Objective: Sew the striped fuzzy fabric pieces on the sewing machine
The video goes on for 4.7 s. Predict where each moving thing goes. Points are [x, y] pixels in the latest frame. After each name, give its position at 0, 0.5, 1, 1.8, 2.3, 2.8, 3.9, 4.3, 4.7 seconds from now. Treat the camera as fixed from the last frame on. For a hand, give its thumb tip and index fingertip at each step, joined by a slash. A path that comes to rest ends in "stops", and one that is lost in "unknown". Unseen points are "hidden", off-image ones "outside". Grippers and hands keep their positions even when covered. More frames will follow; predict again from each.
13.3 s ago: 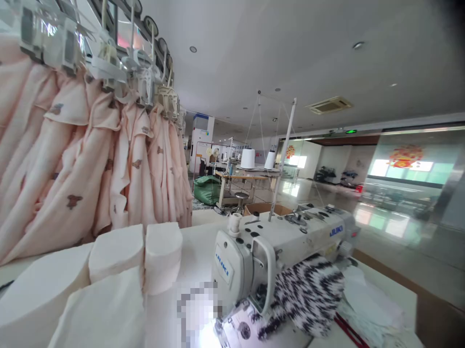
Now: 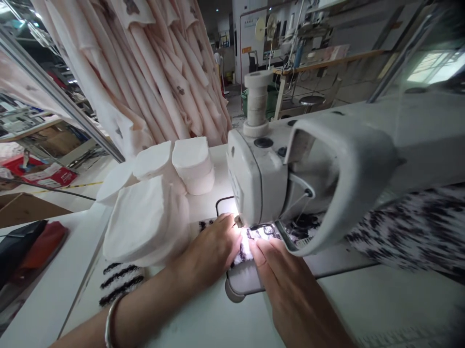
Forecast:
black-and-white striped fuzzy piece: [246, 244] [241, 247] [238, 246] [241, 260] [247, 257] [245, 250] [241, 250] [239, 237] [228, 219]
left hand: [236, 237]/[241, 248] [228, 251]/[238, 255] [227, 263]/[243, 253] [234, 263]/[243, 266] [242, 276]/[257, 261] [244, 269]/[256, 252] [248, 298]/[257, 292] [256, 293]/[263, 288] [242, 255]/[251, 246]
right hand: [282, 278]/[256, 251] [284, 309]/[253, 270] [258, 293]/[241, 259] [279, 300]/[249, 261] [294, 294]/[258, 262] [288, 276]/[257, 252] [315, 325]/[272, 281] [301, 309]/[266, 273] [286, 267]/[256, 243]

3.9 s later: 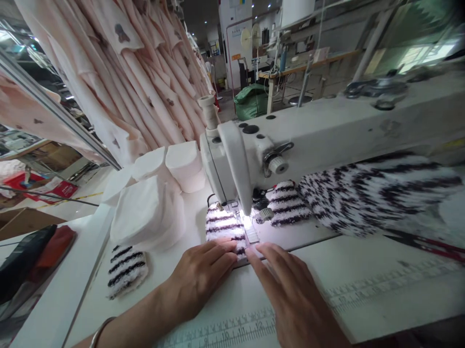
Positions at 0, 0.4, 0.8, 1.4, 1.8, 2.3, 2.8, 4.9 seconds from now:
black-and-white striped fuzzy piece: [226, 232] [227, 223] [217, 210] [216, 205] [221, 257] [231, 288] [249, 343] [117, 271]
white lining fabric piece: [139, 209] [139, 209] [139, 209] [139, 209] [139, 209] [139, 209] [139, 209] [160, 219]
left hand: [231, 268]/[238, 263] [237, 262]/[243, 259] [227, 237]/[235, 229] [219, 232]/[227, 227] [215, 270]/[221, 270] unknown
right hand: [282, 281]/[250, 253] [274, 272]/[247, 249] [262, 242]/[239, 226] [285, 271]/[249, 245] [249, 296]/[245, 288] unknown

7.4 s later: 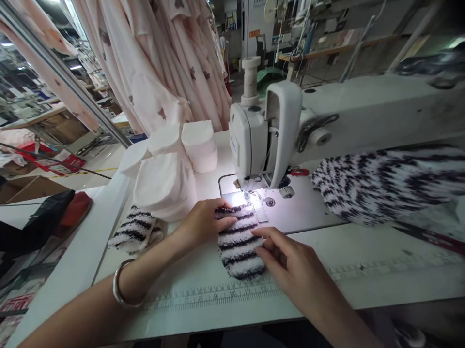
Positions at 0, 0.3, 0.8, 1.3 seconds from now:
left hand: [236, 219]/[231, 217] [239, 217]/[232, 218] [234, 212]/[230, 215] [235, 209]/[232, 208]
right hand: [261, 246]/[252, 239] [262, 244]/[250, 232] [268, 255]/[249, 229] [265, 249]/[252, 226]

